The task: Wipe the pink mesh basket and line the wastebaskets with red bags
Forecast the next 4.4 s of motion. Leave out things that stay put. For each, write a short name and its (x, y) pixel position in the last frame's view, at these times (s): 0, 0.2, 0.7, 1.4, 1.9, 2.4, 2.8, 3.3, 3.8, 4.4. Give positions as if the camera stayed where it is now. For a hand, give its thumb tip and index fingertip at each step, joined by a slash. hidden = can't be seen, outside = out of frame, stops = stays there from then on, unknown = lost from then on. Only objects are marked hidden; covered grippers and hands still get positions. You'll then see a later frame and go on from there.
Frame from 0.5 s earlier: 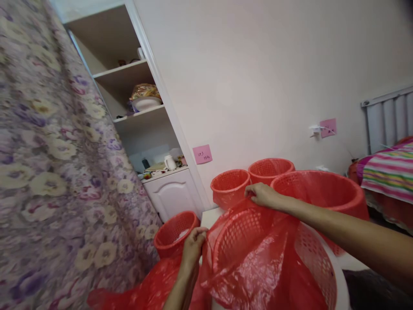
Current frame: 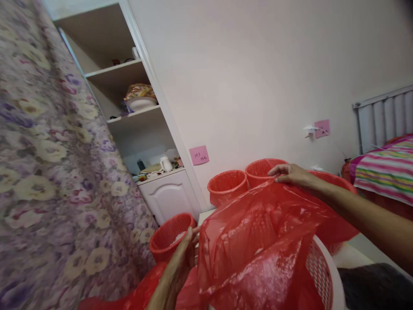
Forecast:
red plastic bag with white waste: (259, 250) (258, 250) (261, 251) (271, 250) (269, 254) (277, 254) (277, 251) (270, 247) (263, 249) (264, 251)
left hand: (195, 227)/(205, 229) (206, 226)/(212, 223) (206, 225)/(201, 219) (187, 230)/(189, 221) (189, 235)/(187, 230) (178, 264)/(174, 232) (196, 248)/(196, 245) (205, 289)/(204, 247) (230, 241)/(227, 233) (243, 250)/(241, 240)
right hand: (275, 180)/(270, 176) (281, 184)/(276, 179) (303, 191)/(298, 184) (335, 170)/(324, 164) unknown

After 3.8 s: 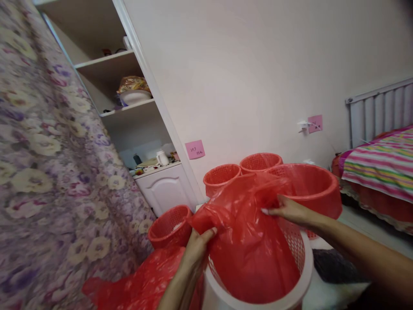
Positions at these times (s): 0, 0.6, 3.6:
red plastic bag with white waste: (248, 232) (249, 234) outside
left hand: (219, 227)/(217, 220) (230, 233)/(229, 225) (67, 305)/(59, 287)
right hand: (263, 210)/(259, 206) (268, 236)/(256, 219) (82, 305)/(103, 276)

